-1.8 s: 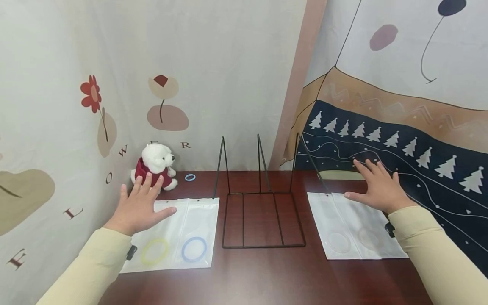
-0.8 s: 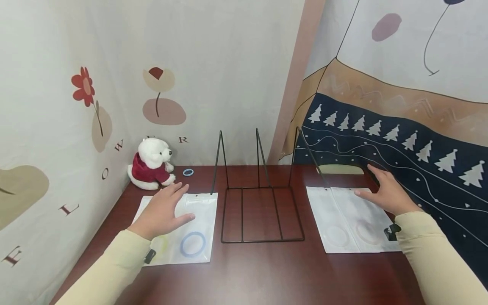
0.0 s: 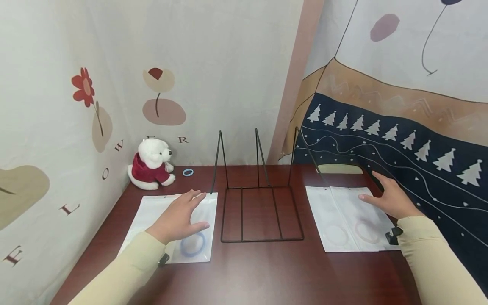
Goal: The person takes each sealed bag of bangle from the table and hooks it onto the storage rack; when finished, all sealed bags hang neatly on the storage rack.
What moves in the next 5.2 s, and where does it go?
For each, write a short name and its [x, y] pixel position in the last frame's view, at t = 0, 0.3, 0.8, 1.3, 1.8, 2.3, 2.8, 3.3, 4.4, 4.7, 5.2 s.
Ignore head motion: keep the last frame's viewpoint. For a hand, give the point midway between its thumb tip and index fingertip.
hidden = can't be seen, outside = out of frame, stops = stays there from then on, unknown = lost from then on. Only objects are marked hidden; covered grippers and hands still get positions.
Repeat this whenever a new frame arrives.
left hand: [199, 209] [204, 211] [214, 214] [221, 218] [222, 218] [222, 223] stops
right hand: [361, 186] [362, 189] [361, 194] [361, 194] [361, 195] [361, 196] [364, 199] [367, 203] [367, 201] [365, 200] [367, 196]

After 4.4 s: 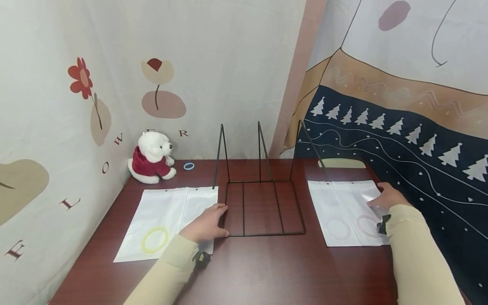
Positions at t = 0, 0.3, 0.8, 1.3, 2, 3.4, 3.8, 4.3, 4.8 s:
right hand: [370, 197] [367, 195] [370, 191] [372, 187] [370, 183] [372, 173] [374, 172] stops

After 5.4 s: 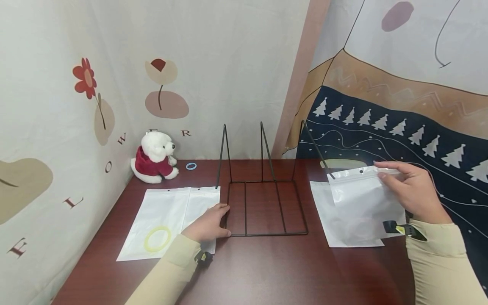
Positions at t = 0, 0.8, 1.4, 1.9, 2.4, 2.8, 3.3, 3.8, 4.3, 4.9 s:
sealed bag with pink bangle: [364, 204] [349, 202] [341, 206] [337, 207] [331, 202] [328, 201] [321, 199] [319, 198] [317, 196] [317, 195]
right hand: [373, 169] [355, 176] [349, 178] [347, 180] [345, 177] [341, 175] [336, 176] [334, 172] stops

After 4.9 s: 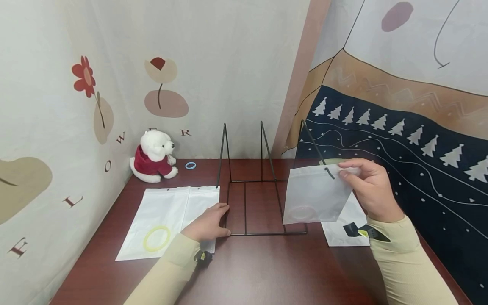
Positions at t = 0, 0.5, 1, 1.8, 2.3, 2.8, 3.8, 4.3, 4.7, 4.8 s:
sealed bag with pink bangle: [317, 194] [318, 193] [317, 190] [313, 184] [313, 182] [312, 179] [309, 173] [308, 169] stops
right hand: [332, 170] [331, 167] [330, 164] [327, 159] [326, 156] [324, 153] [321, 145] [318, 141] [316, 138] [316, 137]

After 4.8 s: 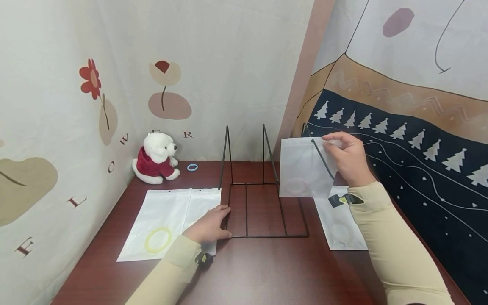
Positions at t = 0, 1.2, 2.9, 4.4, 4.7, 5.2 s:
sealed bag with pink bangle: [308, 168] [304, 161] [301, 154] stops
right hand: [318, 140] [314, 133] [311, 127] [335, 147] [338, 152] [342, 162]

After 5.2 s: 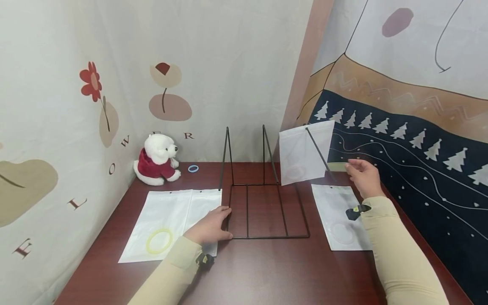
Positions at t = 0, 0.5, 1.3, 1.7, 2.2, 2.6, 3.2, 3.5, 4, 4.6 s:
right hand: [342, 162] [342, 171] [343, 179] [344, 184] [343, 189] [343, 192] [343, 192] [344, 191] [344, 189] [345, 185]

